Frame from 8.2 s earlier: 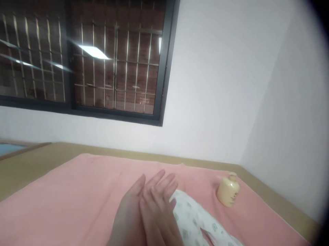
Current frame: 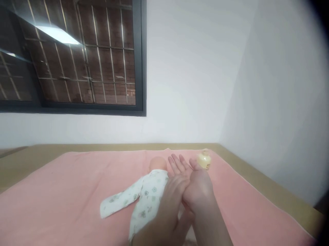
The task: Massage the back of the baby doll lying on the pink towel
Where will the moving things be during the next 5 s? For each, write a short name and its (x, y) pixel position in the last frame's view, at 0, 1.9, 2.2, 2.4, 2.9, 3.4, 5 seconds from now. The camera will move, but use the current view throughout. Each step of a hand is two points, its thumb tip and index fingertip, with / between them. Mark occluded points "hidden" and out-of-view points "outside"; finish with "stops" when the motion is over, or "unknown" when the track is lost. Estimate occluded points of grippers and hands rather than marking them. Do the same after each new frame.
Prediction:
baby doll in white patterned onesie: (153, 200) (153, 200) (147, 200) (149, 206) (154, 207) stops
right hand: (189, 162)/(180, 156) (154, 186)/(151, 187) (146, 192)/(140, 192) (149, 194)/(141, 189) (150, 202)/(140, 189) (153, 195)/(143, 191) (146, 203)/(145, 185)

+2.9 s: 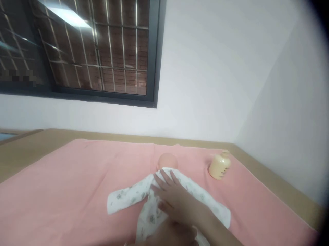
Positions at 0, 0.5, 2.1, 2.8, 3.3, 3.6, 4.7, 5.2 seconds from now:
left hand: outside (197, 245)/(189, 245) outside outside/(191, 243) (195, 243)/(188, 245) (190, 236)/(187, 238) (169, 166)/(160, 172) (167, 165)/(160, 172)
right hand: (161, 203)/(150, 186) (164, 195)/(153, 189) (158, 205)/(155, 182) (161, 205)/(155, 186) (158, 190)/(157, 174) (160, 185)/(161, 169) (170, 168)/(175, 172) (170, 165)/(174, 174)

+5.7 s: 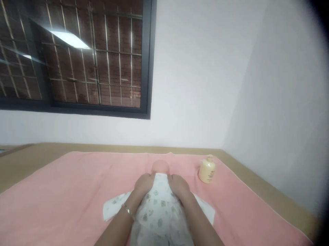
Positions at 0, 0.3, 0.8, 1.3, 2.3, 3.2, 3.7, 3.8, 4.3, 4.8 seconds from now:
baby doll in white patterned onesie: (160, 209) (160, 209) (159, 211) (159, 212) (162, 215) stops
left hand: (155, 172)/(151, 180) (154, 174)/(154, 182) (157, 175)/(154, 183) (159, 178)/(155, 182) (159, 183)/(152, 184) (162, 183)/(155, 183) (161, 178)/(156, 185) (161, 180)/(155, 185) (161, 178)/(157, 182) (160, 177)/(157, 181)
right hand: (170, 174)/(170, 182) (165, 182)/(166, 187) (166, 180)/(166, 185) (162, 178)/(166, 188) (167, 176)/(167, 184) (165, 174)/(167, 187) (163, 176)/(167, 187) (165, 176)/(167, 186) (164, 176)/(168, 180) (165, 176)/(168, 180)

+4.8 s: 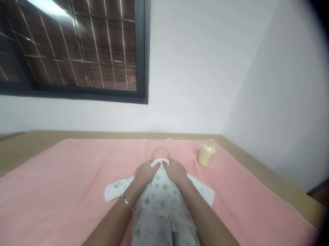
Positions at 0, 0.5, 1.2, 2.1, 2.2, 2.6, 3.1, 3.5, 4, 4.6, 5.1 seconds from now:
left hand: (159, 162)/(156, 166) (159, 162)/(156, 167) (159, 162)/(156, 166) (162, 167)/(154, 170) (160, 165)/(155, 169) (164, 170)/(156, 170) (163, 169)/(155, 169) (164, 165)/(157, 171) stops
right hand: (164, 161)/(167, 164) (164, 160)/(167, 165) (164, 160)/(167, 164) (165, 162)/(167, 170) (163, 163)/(167, 173) (164, 161)/(168, 174) (164, 160)/(167, 172) (164, 162)/(167, 173) (164, 161)/(166, 171) stops

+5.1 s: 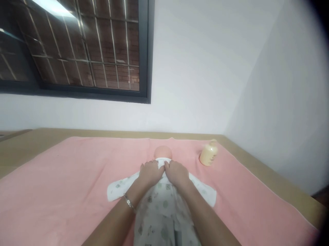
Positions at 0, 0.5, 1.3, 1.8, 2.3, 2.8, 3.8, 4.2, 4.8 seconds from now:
baby doll in white patterned onesie: (163, 196) (163, 197) (164, 197) (163, 198) (163, 195) (163, 188) (162, 190) (164, 190) (164, 193)
right hand: (166, 161)/(169, 168) (168, 160)/(170, 164) (170, 159)/(169, 164) (170, 159)/(170, 165) (167, 161)/(169, 168) (167, 164)/(168, 169) (169, 163)/(171, 175) (168, 161)/(169, 171) (166, 162)/(169, 169)

